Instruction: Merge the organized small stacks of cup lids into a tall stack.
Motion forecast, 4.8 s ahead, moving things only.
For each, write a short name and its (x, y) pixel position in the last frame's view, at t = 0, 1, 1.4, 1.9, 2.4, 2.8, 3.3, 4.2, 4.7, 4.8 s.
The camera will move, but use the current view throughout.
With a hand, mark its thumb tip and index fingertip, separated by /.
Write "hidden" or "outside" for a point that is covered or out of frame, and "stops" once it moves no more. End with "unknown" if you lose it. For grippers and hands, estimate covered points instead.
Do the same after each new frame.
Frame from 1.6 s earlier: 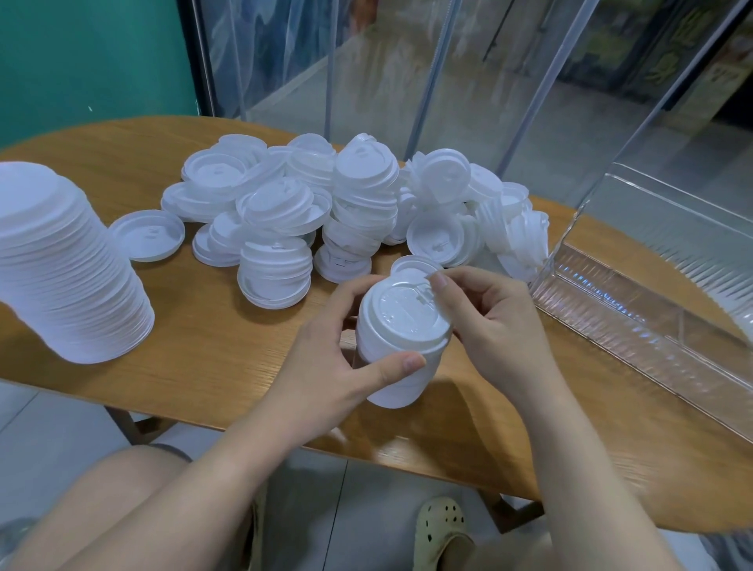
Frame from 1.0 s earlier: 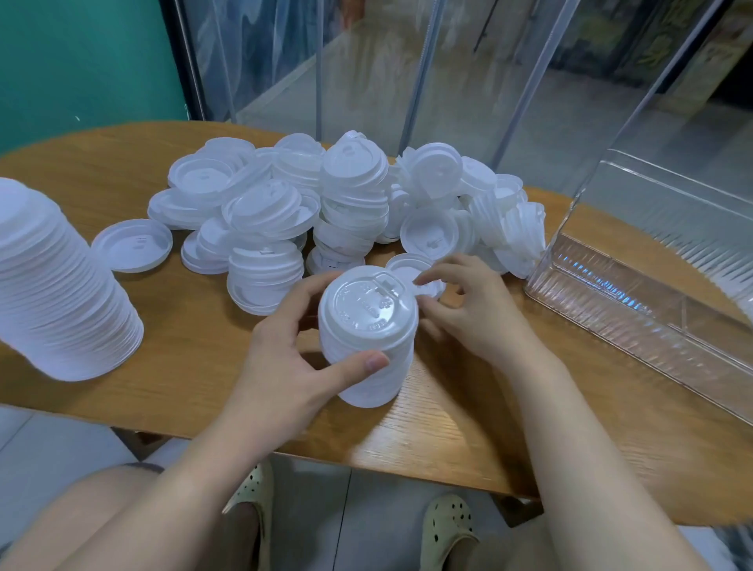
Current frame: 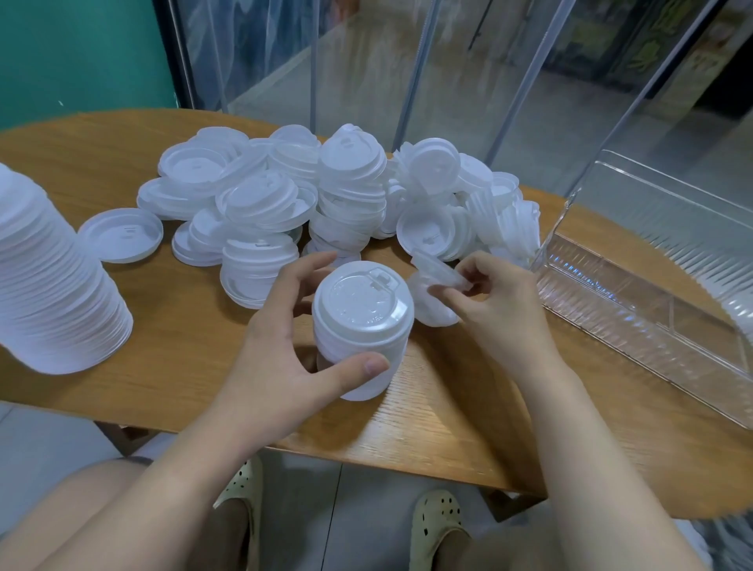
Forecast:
white cup lid: (440, 271) (401, 253) (376, 291) (363, 298) (364, 301) (366, 300) (374, 302) (372, 302) hidden hidden
white cup lid: (433, 306) (433, 306) (433, 306) (433, 306) (433, 306) (433, 306) (457, 291) (464, 286) (352, 293) (340, 301)
left hand: (383, 371)/(344, 258) (379, 355)/(352, 270) (379, 360)/(354, 273) (382, 368)/(347, 249) (382, 365)/(355, 262) (381, 365)/(358, 261) (383, 367)/(358, 263) (381, 367)/(358, 262) (386, 362)/(362, 263) (386, 360)/(361, 261)
right hand: (432, 289)/(456, 290) (460, 233)/(428, 253) (416, 254)/(401, 260) (404, 256)/(393, 275) (412, 258)/(402, 281) (418, 334)/(424, 295) (460, 280)/(456, 275) (428, 299)/(452, 265) (376, 315)/(388, 249) (368, 321)/(374, 253)

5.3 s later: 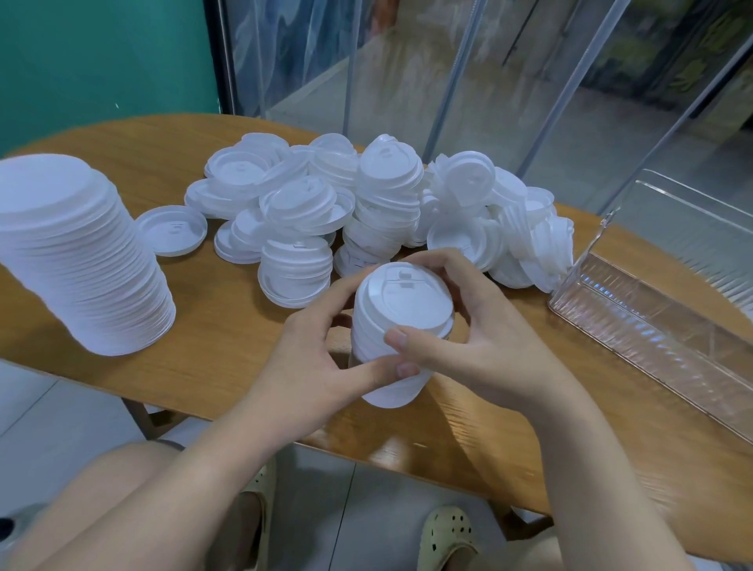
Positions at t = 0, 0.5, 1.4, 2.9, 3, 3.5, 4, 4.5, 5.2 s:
growing stack of white cup lids: (397, 341) (402, 333) (365, 321) (373, 311) (375, 311) stops
white cup lid: (406, 301) (404, 281) hidden hidden hidden hidden hidden hidden hidden
small stack of white lids: (389, 171) (389, 171) (394, 222) (384, 277) (387, 275) stops
white cup lid: hidden hidden hidden hidden hidden (406, 166) (440, 171) (425, 199) (433, 158)
left hand: (418, 370)/(400, 272) (432, 386)/(401, 274) (402, 342)/(365, 252) (406, 344)/(373, 253) (407, 343)/(374, 255) (409, 342)/(378, 256) stops
right hand: (394, 341)/(400, 274) (431, 195)/(440, 177) (377, 231)/(401, 186) (402, 158)/(413, 153) (395, 157)/(409, 171) (393, 171)/(422, 160) (425, 188)/(440, 165) (415, 227)/(434, 209) (418, 126)/(417, 126)

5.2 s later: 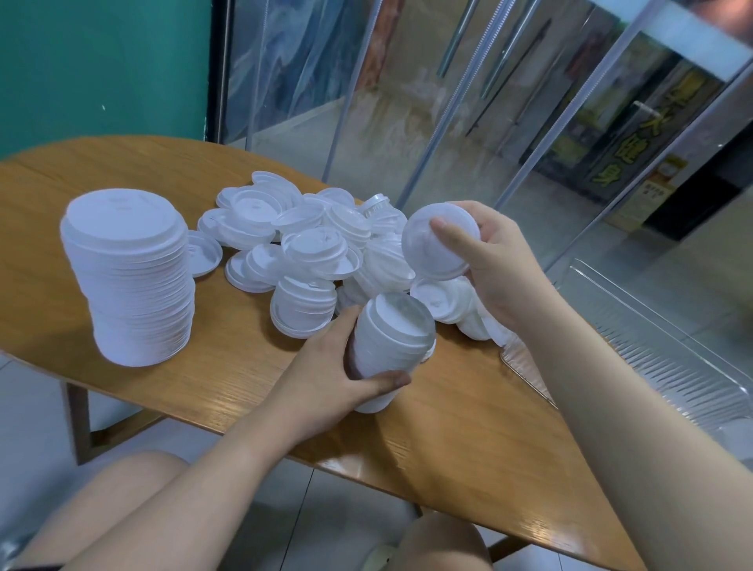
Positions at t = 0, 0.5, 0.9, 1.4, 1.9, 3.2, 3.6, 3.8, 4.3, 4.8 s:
white cup lid: (440, 241) (423, 289) (421, 296) (400, 316) (398, 318) (401, 320) hidden hidden hidden hidden
small stack of white lids: hidden hidden hidden hidden hidden (458, 284) (401, 317) (399, 316) (404, 318) (407, 318)
left hand: (411, 381)/(391, 307) (410, 380)/(389, 309) (411, 361)/(380, 293) (409, 364)/(389, 300) (407, 355)/(383, 290) (406, 360)/(387, 293) stops
right hand: (435, 219)/(430, 215) (420, 261)/(411, 267) (416, 265)/(427, 300) (398, 288)/(438, 319) (398, 288)/(431, 329) (461, 295)/(474, 253) (396, 329)/(406, 289) (397, 327)/(405, 292) (416, 241)/(419, 230) (377, 261)/(386, 237)

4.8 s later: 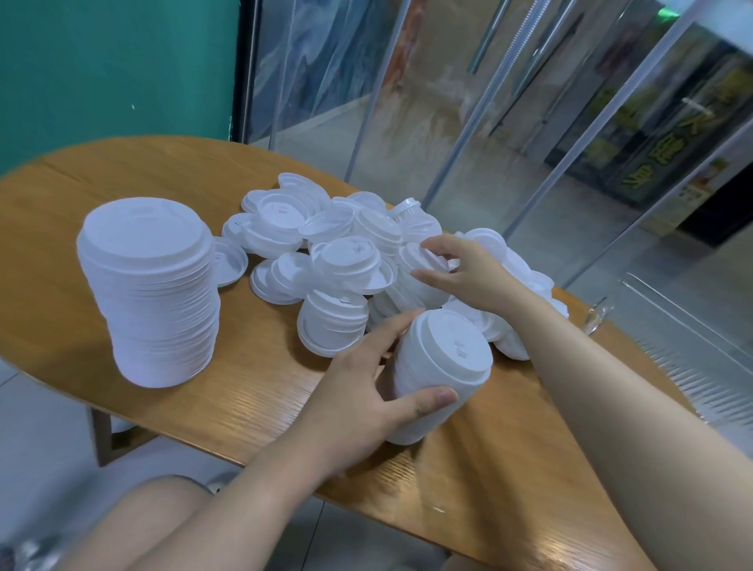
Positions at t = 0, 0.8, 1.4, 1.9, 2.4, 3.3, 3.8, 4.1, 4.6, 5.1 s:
small stack of white lids: (421, 263) (467, 330) (455, 347) (458, 346) (460, 346) hidden hidden hidden hidden hidden
white cup lid: hidden hidden hidden hidden (428, 280) (500, 262) (490, 309) (484, 312) (485, 315) (467, 358)
left hand: (454, 398)/(432, 315) (462, 400)/(437, 318) (458, 399)/(441, 319) (456, 403)/(438, 319) (455, 401)/(441, 319) (460, 403)/(444, 321) (458, 404)/(440, 323) (460, 405)/(439, 320) (489, 385)/(452, 299) (479, 385)/(451, 302)
right hand: (412, 273)/(420, 247) (462, 364)/(459, 293) (449, 382)/(447, 308) (437, 298)/(435, 285) (434, 287)/(436, 286) (534, 243)/(534, 276) (526, 254)/(504, 301) (510, 269)/(490, 283) (518, 279)/(492, 287) (494, 343)/(479, 303)

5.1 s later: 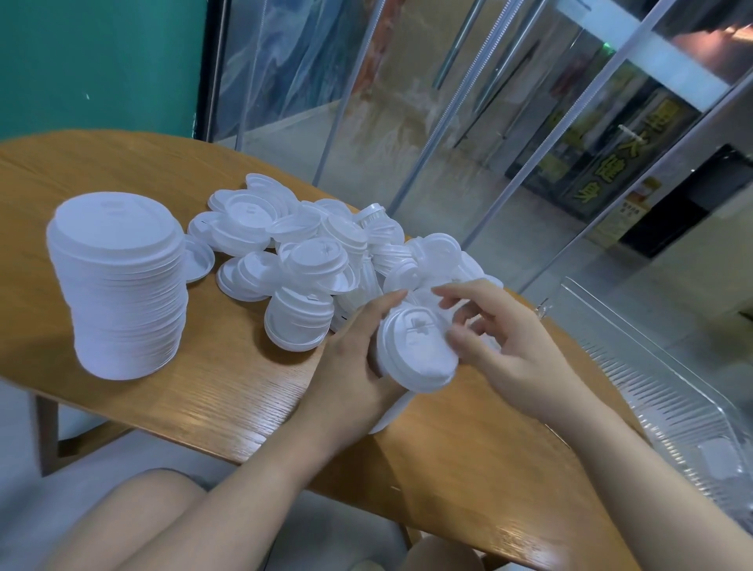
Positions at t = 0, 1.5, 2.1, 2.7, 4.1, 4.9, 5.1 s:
white cup lid: (420, 347) (413, 332) (418, 334) (415, 332) hidden hidden hidden
small stack of white lids: hidden hidden (374, 282) (398, 259) (433, 310) (417, 323) (418, 322)
left hand: (430, 369)/(408, 298) (434, 383)/(403, 312) stops
right hand: (442, 331)/(431, 298) (418, 358)/(418, 303) (376, 300)/(369, 253) (394, 282)/(393, 229) (432, 345)/(436, 283) (434, 307)/(416, 263) (388, 248)/(390, 231)

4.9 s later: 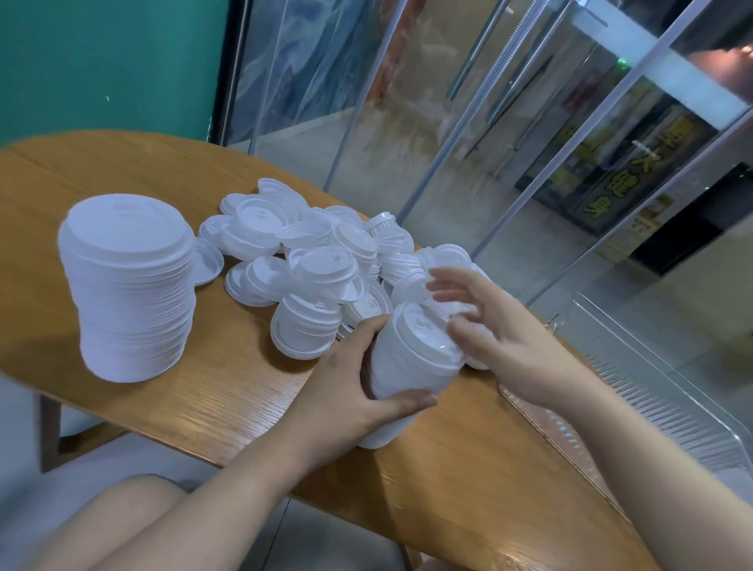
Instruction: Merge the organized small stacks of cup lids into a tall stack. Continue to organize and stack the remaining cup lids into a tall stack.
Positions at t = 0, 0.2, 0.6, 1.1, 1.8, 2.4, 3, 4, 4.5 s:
growing stack of white cup lids: (407, 373) (408, 372) (404, 372) (401, 373) (398, 382) (405, 384) (408, 385) (594, 458) (594, 461)
small stack of white lids: (325, 268) (325, 268) (325, 268) (334, 261) (432, 329) (429, 345) (436, 348) (623, 429) (627, 433)
left hand: (438, 401)/(410, 323) (438, 400)/(410, 324) (430, 409)/(406, 324) (428, 409)/(404, 320) (431, 408)/(409, 329) (434, 413)/(414, 330) (377, 447)/(380, 361) (531, 480)/(551, 449) (432, 405)/(443, 375)
right hand: (445, 323)/(427, 275) (399, 260)/(401, 241) (328, 280)/(335, 241) (335, 272)/(342, 241) (445, 352)/(441, 302) (426, 380)/(423, 309) (420, 425)/(436, 344) (572, 499)/(598, 450) (545, 563)/(557, 515)

